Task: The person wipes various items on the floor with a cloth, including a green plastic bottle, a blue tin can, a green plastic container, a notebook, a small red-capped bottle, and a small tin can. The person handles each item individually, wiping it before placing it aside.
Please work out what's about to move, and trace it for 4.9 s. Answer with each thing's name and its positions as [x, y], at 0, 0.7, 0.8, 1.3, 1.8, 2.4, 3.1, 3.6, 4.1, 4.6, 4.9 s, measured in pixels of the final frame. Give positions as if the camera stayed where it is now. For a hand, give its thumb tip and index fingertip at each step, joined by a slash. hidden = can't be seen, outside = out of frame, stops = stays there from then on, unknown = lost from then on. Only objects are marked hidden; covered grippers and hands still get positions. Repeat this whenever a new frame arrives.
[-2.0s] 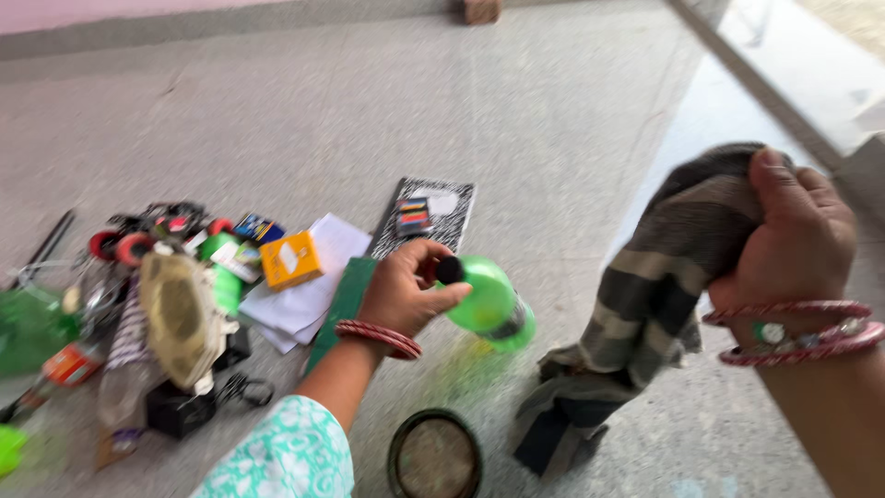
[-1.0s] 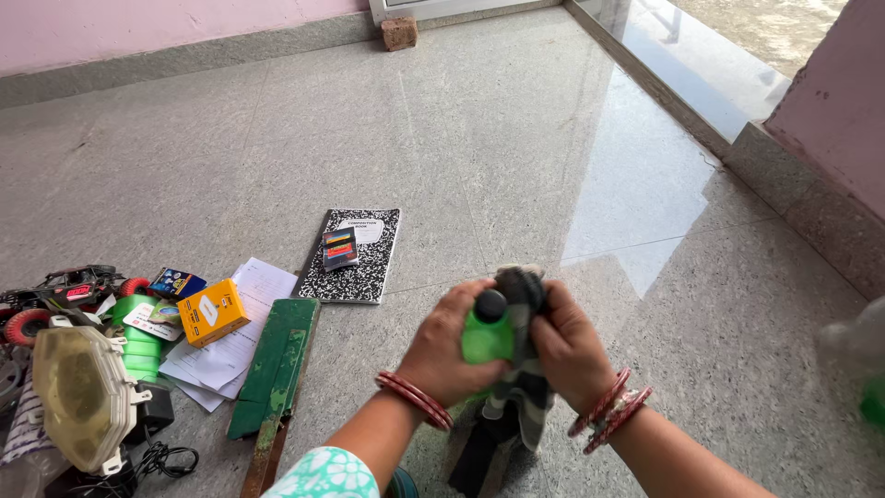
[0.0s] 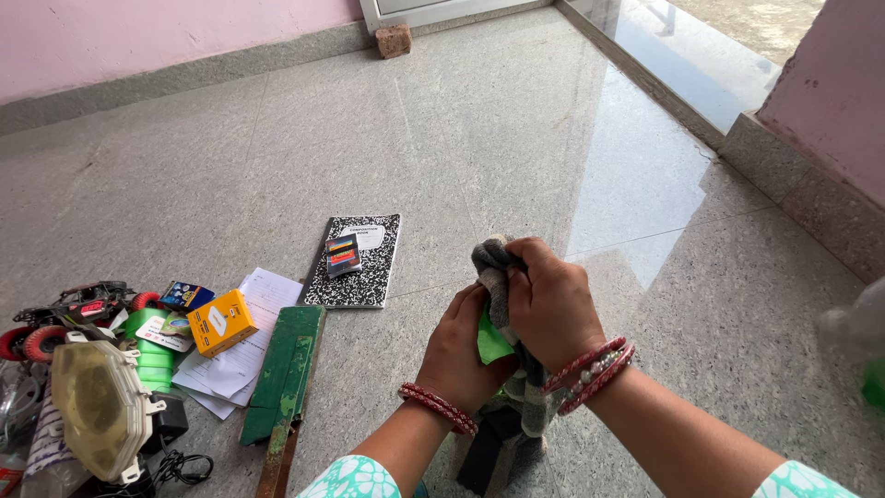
green plastic soda bottle with black cap: [494, 342] [453, 342] [455, 343] [420, 316] [397, 291] [404, 276] [473, 356] [437, 396] [430, 333] [414, 278] [410, 305]
grey striped cloth: [514, 362] [488, 373] [502, 381] [480, 329] [457, 352] [440, 369] [458, 459] [504, 428] [466, 357] [456, 346] [450, 352]
left hand: [514, 361]/[489, 286] [477, 352]/[450, 289] [476, 363]/[446, 297] [403, 276]/[394, 249] [409, 283]/[429, 249] [447, 250]/[446, 223] [528, 243]/[461, 243] [534, 298]/[503, 252] [440, 219]/[414, 220] [464, 245]/[461, 221] [456, 263]/[440, 200]
right hand: [515, 271]/[507, 254] [486, 314]/[480, 301] [503, 304]/[496, 297] [467, 342]/[469, 314] [436, 348]/[443, 301] [439, 322]/[445, 242] [413, 369]/[470, 288] [483, 401]/[446, 303] [427, 388]/[449, 269] [412, 361]/[472, 244] [404, 371]/[435, 244]

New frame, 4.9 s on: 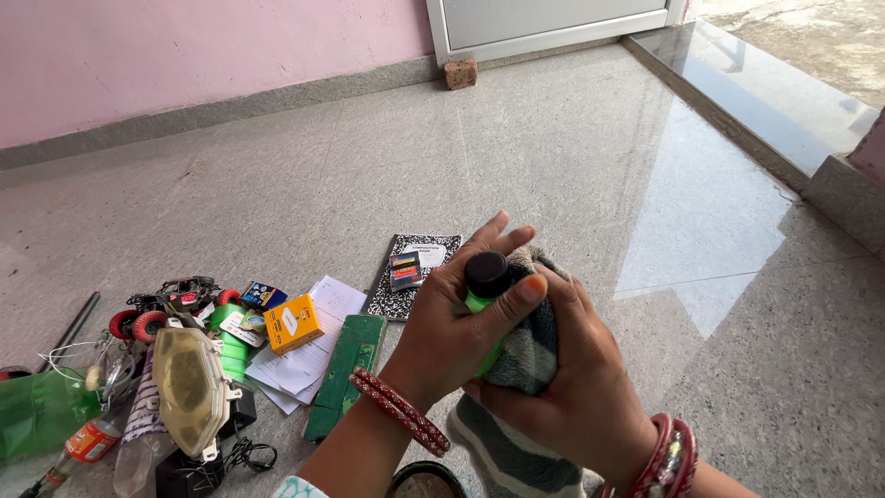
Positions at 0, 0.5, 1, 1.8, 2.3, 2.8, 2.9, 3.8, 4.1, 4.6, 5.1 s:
green plastic soda bottle with black cap: [487, 325] [495, 370] [500, 293] [510, 336] [519, 358] [463, 331] [450, 322] [477, 363] [480, 301] [481, 286] [496, 301]
grey striped cloth: [523, 373] [542, 411] [548, 403] [555, 377] [580, 427] [522, 409] [503, 397] [567, 457] [542, 424] [536, 401] [567, 428]
left hand: [536, 289]/[517, 229] [528, 324]/[549, 264] [554, 282]/[507, 260] [529, 262]/[520, 263] [508, 258]/[519, 267] [433, 234]/[439, 250] [413, 237]/[418, 249] [440, 232]/[465, 239] [460, 204]/[449, 196] [507, 259]/[454, 228] [489, 264]/[477, 199]
right hand: [476, 387]/[514, 269] [537, 413]/[502, 277] [504, 370]/[547, 267] [521, 398]/[515, 252] [579, 391]/[509, 315] [486, 418]/[496, 299] [474, 412]/[520, 298] [554, 454]/[495, 374] [513, 395]/[515, 293] [499, 394]/[557, 268] [546, 424]/[508, 340]

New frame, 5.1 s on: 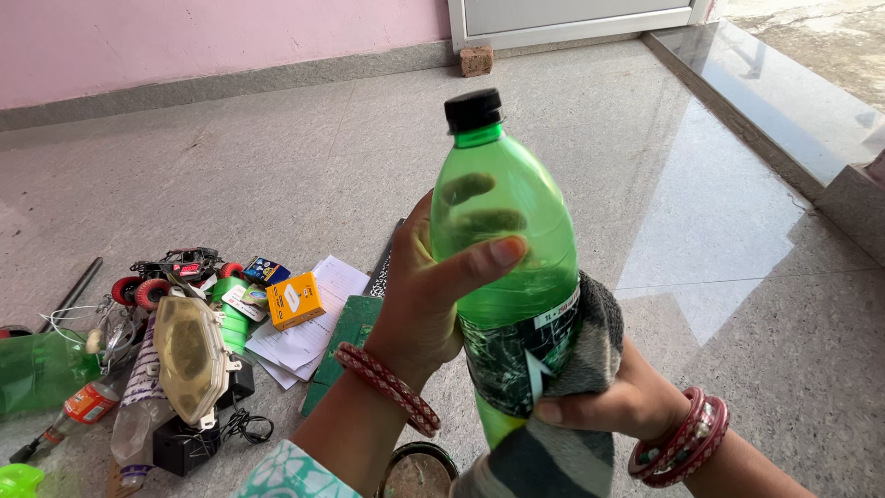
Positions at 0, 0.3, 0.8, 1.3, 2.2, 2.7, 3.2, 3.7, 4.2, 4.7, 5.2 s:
green plastic soda bottle with black cap: [512, 284] [506, 278] [488, 234] [514, 240] [454, 216] [416, 232] [412, 269] [415, 265] [392, 262] [409, 266] [413, 276]
grey striped cloth: [570, 415] [571, 437] [542, 371] [584, 427] [550, 383] [553, 381] [569, 343] [526, 368] [532, 381] [531, 372] [513, 386]
left hand: [510, 245]/[498, 181] [482, 221]/[501, 153] [548, 247]/[473, 197] [545, 248]/[506, 179] [506, 246]/[480, 223] [414, 234]/[427, 219] [359, 241]/[425, 238] [384, 241]/[436, 245] [369, 236]/[393, 239] [393, 233]/[411, 239] [374, 242]/[420, 247]
right hand: [550, 410]/[515, 326] [573, 408]/[511, 347] [512, 368]/[531, 271] [594, 370]/[534, 295] [551, 326]/[547, 274] [585, 281]/[560, 299] [606, 274]/[585, 276] [506, 347]/[525, 290] [536, 337]/[542, 307] [536, 347]/[541, 307] [524, 363]/[513, 320]

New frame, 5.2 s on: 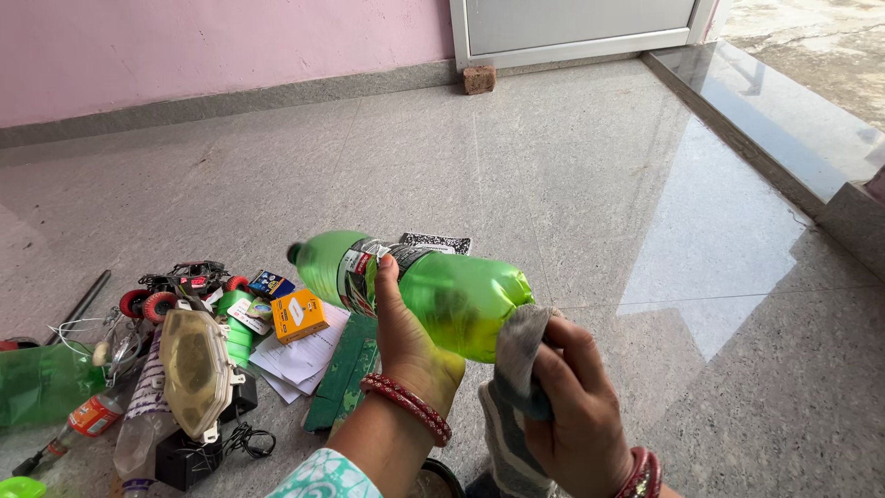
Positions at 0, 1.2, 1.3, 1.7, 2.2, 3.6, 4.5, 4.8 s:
green plastic soda bottle with black cap: [418, 290] [431, 285] [444, 283] [436, 295] [430, 293] [450, 241] [528, 305] [526, 328]
grey striped cloth: [516, 401] [494, 414] [500, 423] [522, 395] [528, 402] [543, 364] [592, 319] [581, 361]
left hand: [380, 257]/[424, 263] [367, 265]/[435, 241] [374, 262]/[444, 240] [371, 272]/[439, 256] [377, 270]/[431, 257] [495, 289]/[468, 248] [534, 391]/[510, 305] [522, 413]/[503, 310]
right hand: [527, 379]/[516, 335] [490, 430]/[484, 380] [501, 422]/[499, 382] [525, 362]/[520, 330] [522, 367]/[528, 332] [544, 316]/[518, 301] [615, 258]/[597, 204] [566, 322]/[555, 263]

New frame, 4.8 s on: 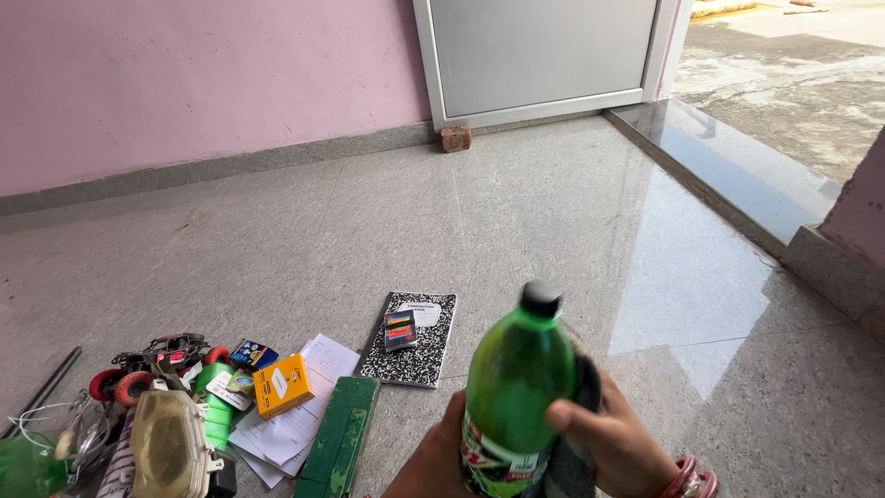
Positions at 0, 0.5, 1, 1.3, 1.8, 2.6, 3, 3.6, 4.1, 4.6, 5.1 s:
green plastic soda bottle with black cap: [516, 401] [506, 392] [491, 414] [491, 428] [459, 379] [570, 379] [784, 314] outside outside outside [859, 401]
grey striped cloth: [575, 429] [549, 376] [528, 393] [547, 402] [571, 460] [581, 436] stops
left hand: [518, 497]/[491, 380] [566, 416]/[505, 338] [542, 434]/[508, 354] [516, 411]/[478, 332] [411, 333]/[394, 281] [659, 375]/[568, 276] [883, 397]/[767, 303] outside/[824, 344] outside/[824, 352] [830, 405]/[775, 352] [674, 438]/[630, 344]
right hand: [555, 398]/[540, 330] [497, 433]/[549, 350] [482, 474]/[503, 338] [542, 455]/[502, 353] [552, 378]/[550, 381] [586, 346]/[568, 301] [884, 260]/[876, 217] outside outside outside [789, 302]/[810, 243]

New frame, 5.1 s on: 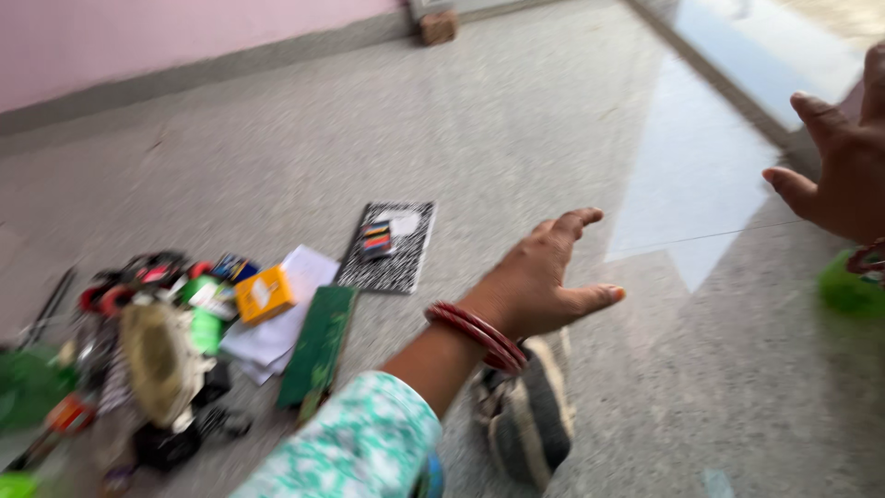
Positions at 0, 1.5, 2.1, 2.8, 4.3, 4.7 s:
grey striped cloth: [528, 408] [502, 367] [480, 346] [480, 346] [498, 359] [471, 355]
blue tin can: [430, 474] [336, 410] [357, 339] [360, 350] [359, 336] [368, 339]
left hand: [619, 296]/[593, 215] [341, 452]/[369, 352] [371, 385]/[379, 297] [383, 409]/[372, 319] [374, 335]/[356, 312] [361, 331]/[365, 313]
right hand: [778, 172]/[813, 104] [525, 365]/[521, 341] [399, 357]/[403, 316] [395, 382]/[393, 365] [498, 358]/[537, 320] [490, 313]/[498, 309]

